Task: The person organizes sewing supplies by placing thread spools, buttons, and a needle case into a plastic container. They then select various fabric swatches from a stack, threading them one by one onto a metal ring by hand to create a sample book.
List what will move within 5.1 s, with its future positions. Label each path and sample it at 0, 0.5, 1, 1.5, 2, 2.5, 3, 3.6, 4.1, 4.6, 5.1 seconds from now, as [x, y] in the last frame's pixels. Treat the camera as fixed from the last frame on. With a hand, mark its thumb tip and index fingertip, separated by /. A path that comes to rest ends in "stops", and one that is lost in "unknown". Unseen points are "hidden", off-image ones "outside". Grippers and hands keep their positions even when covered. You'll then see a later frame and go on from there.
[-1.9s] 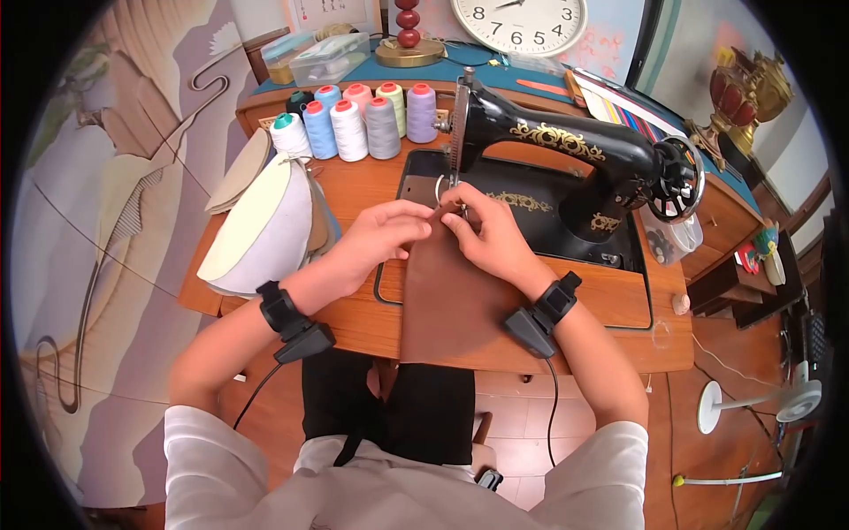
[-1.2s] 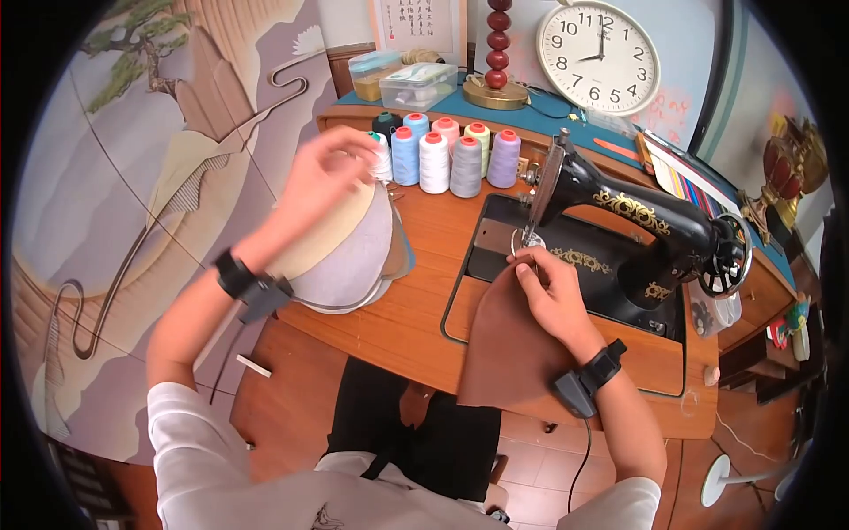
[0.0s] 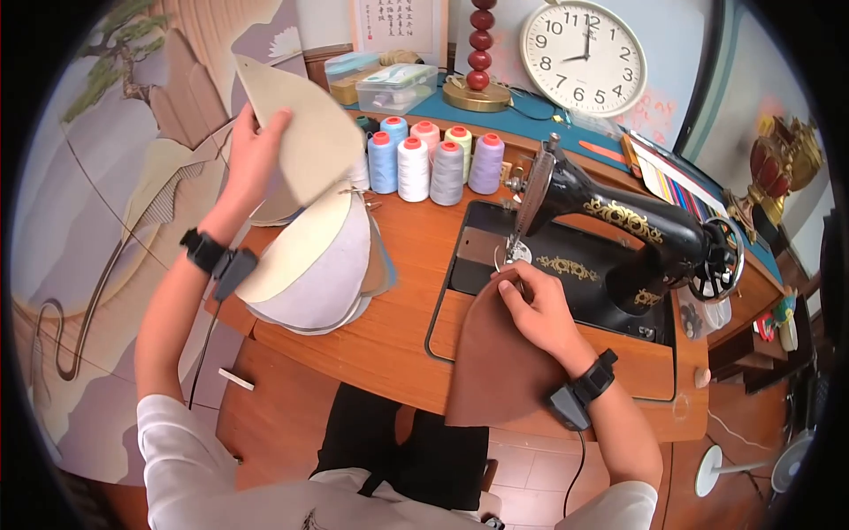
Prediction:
metal binder ring: [507, 258] [524, 268] [533, 261] [513, 267] [489, 278] [497, 272] [497, 276] [500, 286] [494, 289] [494, 285] [497, 279]
beige leather swatch: [305, 132] [431, 289] [464, 326] [452, 337] [447, 346] [446, 351] [444, 350] [443, 353] [442, 359] [440, 357] [439, 352]
left hand: [288, 112]/[285, 103] [430, 266]/[447, 240] [473, 313]/[503, 270] [460, 250]/[490, 260] [470, 252]/[474, 262] [471, 258]/[479, 257] [474, 261]/[483, 267] [474, 267]/[487, 270] [472, 267]/[484, 275] [473, 265]/[485, 257] [477, 266]/[493, 265]
right hand: [505, 285]/[500, 278] [535, 286]/[525, 280] [535, 281]/[529, 256] [517, 285]/[514, 260] [498, 297]/[493, 288] [499, 287]/[497, 276] [504, 288]/[499, 267] [511, 294]/[496, 274] [504, 298]/[494, 279] [504, 296]/[495, 274] [505, 290]/[500, 268]

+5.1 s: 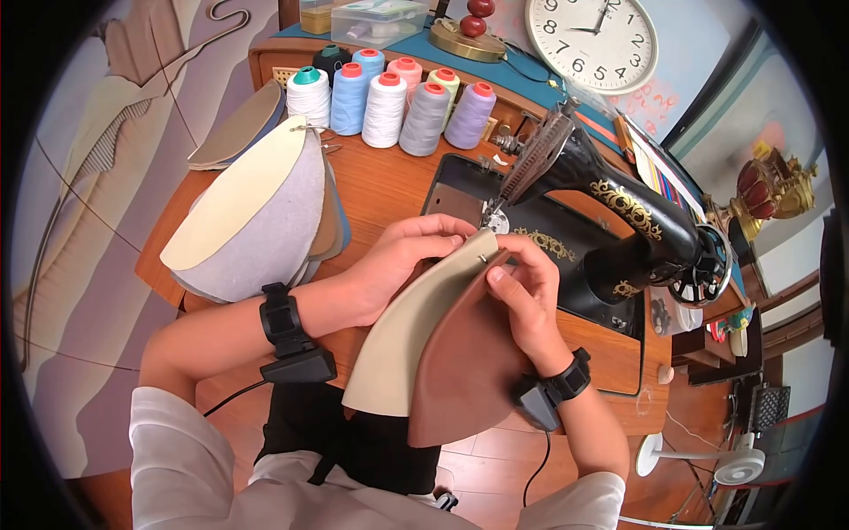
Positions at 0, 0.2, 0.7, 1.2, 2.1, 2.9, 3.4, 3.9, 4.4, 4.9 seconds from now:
brown leather swatch: [464, 363] [466, 357] [469, 346] [475, 347] [474, 363] [470, 359] [471, 358] [475, 357] [474, 359] [482, 378]
metal binder ring: [482, 256] [479, 245] [504, 230] [528, 217] hidden [497, 224] [494, 226] [495, 226] [494, 227] [510, 244]
beige leather swatch: [399, 334] [399, 331] [407, 324] [417, 327] [419, 358] [417, 352] [417, 351] [418, 349] [415, 352] [419, 378]
metallic gold leather swatch: [237, 129] [237, 129] [237, 129] [237, 129] [237, 129] [237, 129] [249, 120] [246, 123] [234, 64] [419, 316]
left hand: [458, 238]/[475, 237] [460, 238]/[480, 238] [467, 236]/[486, 238] [474, 265]/[488, 250] [480, 288]/[445, 277] [230, 108]/[218, 125] [241, 124]/[221, 127] [245, 122]/[224, 124] [242, 54]/[237, 53] [440, 313]/[451, 279]
right hand: [490, 271]/[487, 243] [483, 265]/[488, 235] [506, 252]/[527, 218] [520, 247]/[545, 219] [493, 257]/[502, 240] [487, 258]/[494, 245] [488, 254]/[492, 240] [486, 257]/[491, 240] [486, 256]/[491, 239] [502, 280]/[503, 265]

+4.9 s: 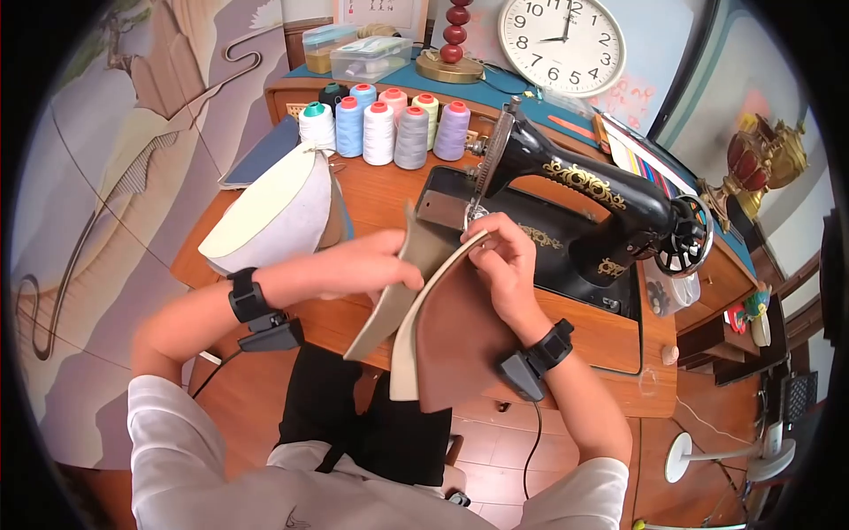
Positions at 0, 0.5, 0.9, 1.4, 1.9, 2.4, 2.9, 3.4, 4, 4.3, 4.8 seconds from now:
metal binder ring: [474, 220] [476, 222] [471, 223] [467, 222] [461, 227] [448, 234] [444, 234] [437, 238] [446, 228] [445, 236] [447, 240]
beige leather swatch: [406, 338] [428, 346] [425, 344] stops
metallic gold leather swatch: [405, 285] [429, 275] [419, 281] [411, 276] [410, 276] [407, 296] [404, 296] [400, 297] [401, 287] [401, 293] [399, 295]
left hand: [419, 278]/[432, 257] [434, 283]/[464, 243] [428, 279]/[466, 207] [433, 229]/[456, 195] [428, 213]/[445, 208] [437, 249]/[453, 224] [434, 249]/[453, 217] [423, 258]/[454, 225] [423, 220]/[450, 216] [433, 220]/[447, 224] [436, 218]/[443, 223]
right hand: [472, 252]/[469, 237] [482, 248]/[475, 238] [476, 248]/[469, 239] [473, 252]/[461, 241] [472, 258]/[459, 246] [463, 263]/[446, 251] [451, 262]/[441, 248] [450, 268]/[438, 256] [456, 251]/[449, 240] [457, 257]/[449, 247] [464, 262]/[451, 256]

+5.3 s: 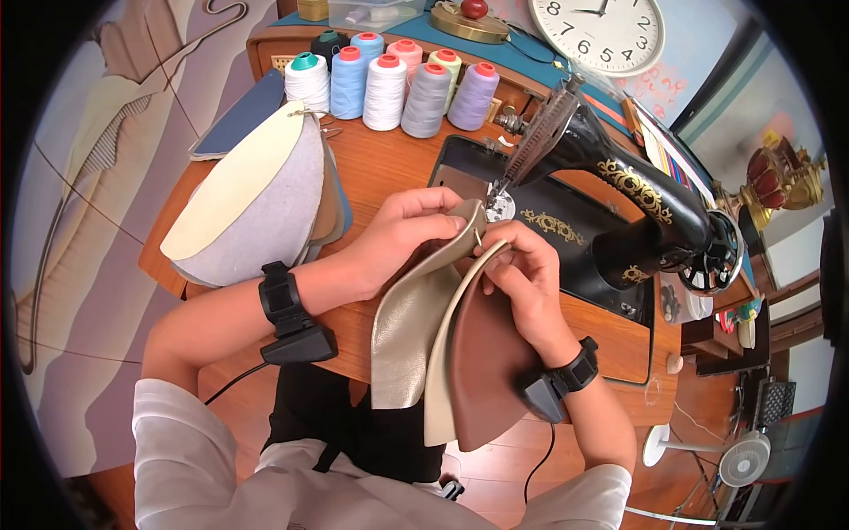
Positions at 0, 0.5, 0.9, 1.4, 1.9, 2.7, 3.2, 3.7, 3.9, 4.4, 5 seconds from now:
brown leather swatch: [491, 364] [490, 362] [487, 364] [487, 362] [487, 363] [491, 374] [489, 373] [490, 370] [488, 366] [487, 349] [487, 341]
metal binder ring: [478, 238] [485, 232] [483, 237] [478, 239] [477, 239] [475, 262] [469, 262] [475, 250] [480, 244] [498, 217] [520, 194]
beige leather swatch: [439, 368] [437, 366] [435, 368] [435, 367] [435, 367] [439, 379] [437, 380] [437, 373] [435, 369] [436, 351] [439, 342]
metallic gold leather swatch: [413, 314] [412, 313] [410, 311] [409, 311] [408, 311] [413, 335] [410, 336] [406, 326] [403, 320] [405, 306] [407, 313]
left hand: [460, 222]/[470, 226] [459, 214]/[472, 216] [460, 209]/[473, 207] [462, 207]/[473, 207] [460, 204]/[471, 205] [450, 221]/[468, 226] [447, 220]/[464, 227] [458, 209]/[467, 213] [457, 212]/[466, 214] [471, 226]/[488, 208] [466, 266]/[506, 204]
right hand: [488, 261]/[480, 251] [492, 255]/[488, 214] [491, 266]/[477, 224] [483, 262]/[483, 220] [488, 264]/[481, 214] [494, 282]/[471, 233] [491, 282]/[468, 235] [489, 277]/[472, 236] [492, 270]/[481, 232] [497, 243]/[511, 198] [512, 231]/[534, 188]

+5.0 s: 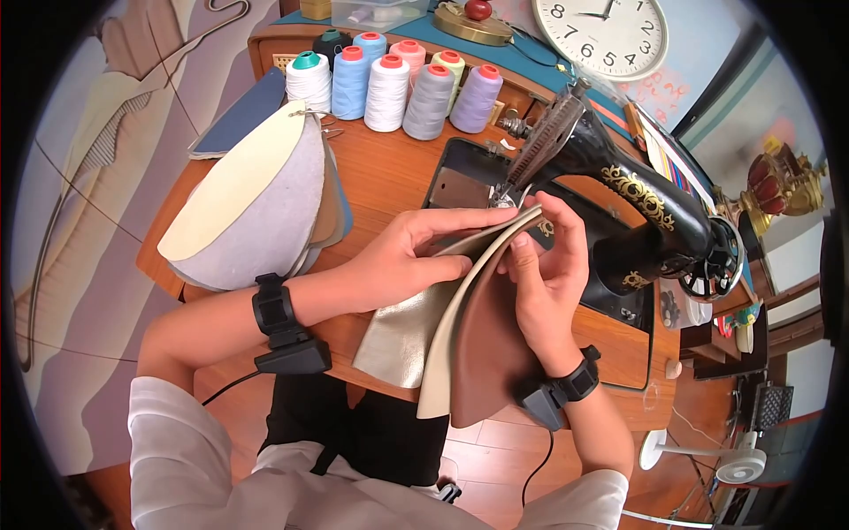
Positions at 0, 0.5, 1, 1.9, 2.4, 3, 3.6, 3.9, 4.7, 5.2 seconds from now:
brown leather swatch: [490, 347] [495, 343] [495, 346] [488, 345] [488, 345] [494, 345] [505, 362] [502, 360] stops
metal binder ring: [524, 199] hidden hidden [506, 203] [507, 202] [510, 201] [527, 215] [525, 216] [505, 221] [515, 218]
beige leather swatch: [440, 347] [445, 344] [442, 345] [438, 347] [437, 342] [438, 339] [456, 370] [455, 367] [452, 366] [452, 361]
metallic gold leather swatch: [409, 318] [417, 320] [408, 325] [406, 322] [407, 322] [407, 319] [421, 363] [418, 358] stops
navy blue leather swatch: [239, 117] [239, 117] [239, 117] [239, 117] [246, 116] [246, 44] [423, 306] [445, 291] [429, 281] [432, 279]
left hand: [469, 272]/[510, 209] [477, 248]/[503, 223] [465, 274]/[465, 250] [404, 237]/[429, 210] [245, 115]/[229, 115] [259, 7]/[255, 15] [457, 293]/[458, 270] [487, 286]/[481, 272] [466, 251]/[488, 212] [471, 256]/[495, 194]
right hand: [516, 236]/[538, 193] [520, 233]/[540, 195] [516, 234]/[529, 196] [509, 234]/[516, 213] [508, 233]/[512, 212] [506, 236]/[511, 214] [513, 256]/[520, 234] [515, 261]/[517, 239] [510, 257]/[505, 236] [519, 256]/[514, 234]

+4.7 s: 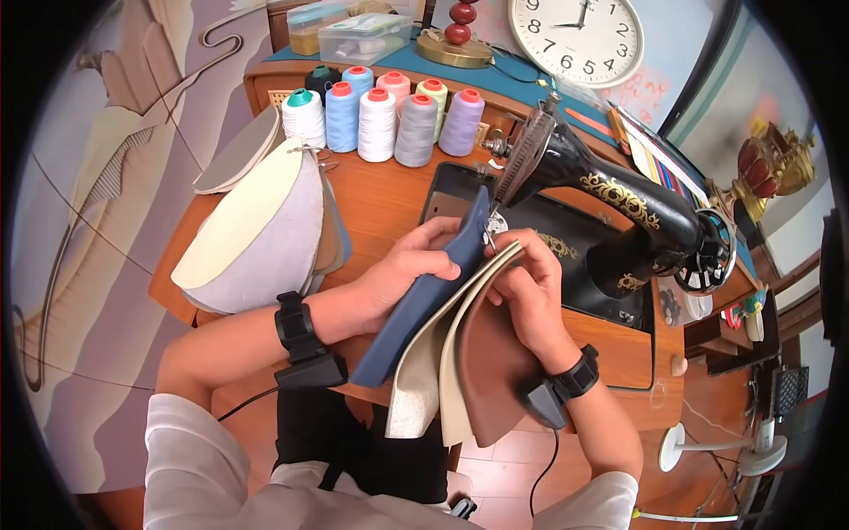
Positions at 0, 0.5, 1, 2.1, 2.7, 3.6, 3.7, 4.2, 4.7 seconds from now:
metal binder ring: [491, 237] [500, 234] [500, 234] [492, 249] [484, 256] hidden hidden hidden hidden
metallic gold leather swatch: [418, 371] [416, 366] [417, 368] [426, 388] [426, 389] [420, 371] stops
navy blue leather swatch: [424, 298] [427, 296] [429, 301] [418, 322] [417, 324] [412, 323] [409, 324] [407, 324] [399, 334]
left hand: [455, 268]/[476, 231] [460, 272]/[480, 213] [461, 279]/[482, 211] [456, 223]/[468, 228] [458, 226]/[474, 233] [473, 258]/[493, 234] [469, 253]/[489, 230] [461, 253]/[486, 234] [432, 229]/[437, 187]
right hand: [499, 271]/[492, 252] [507, 269]/[500, 248] [508, 268]/[500, 249] [502, 275]/[486, 238] [501, 278]/[479, 241] [497, 256]/[510, 215] [497, 255]/[510, 213] [497, 256]/[512, 221] [497, 255]/[511, 227]

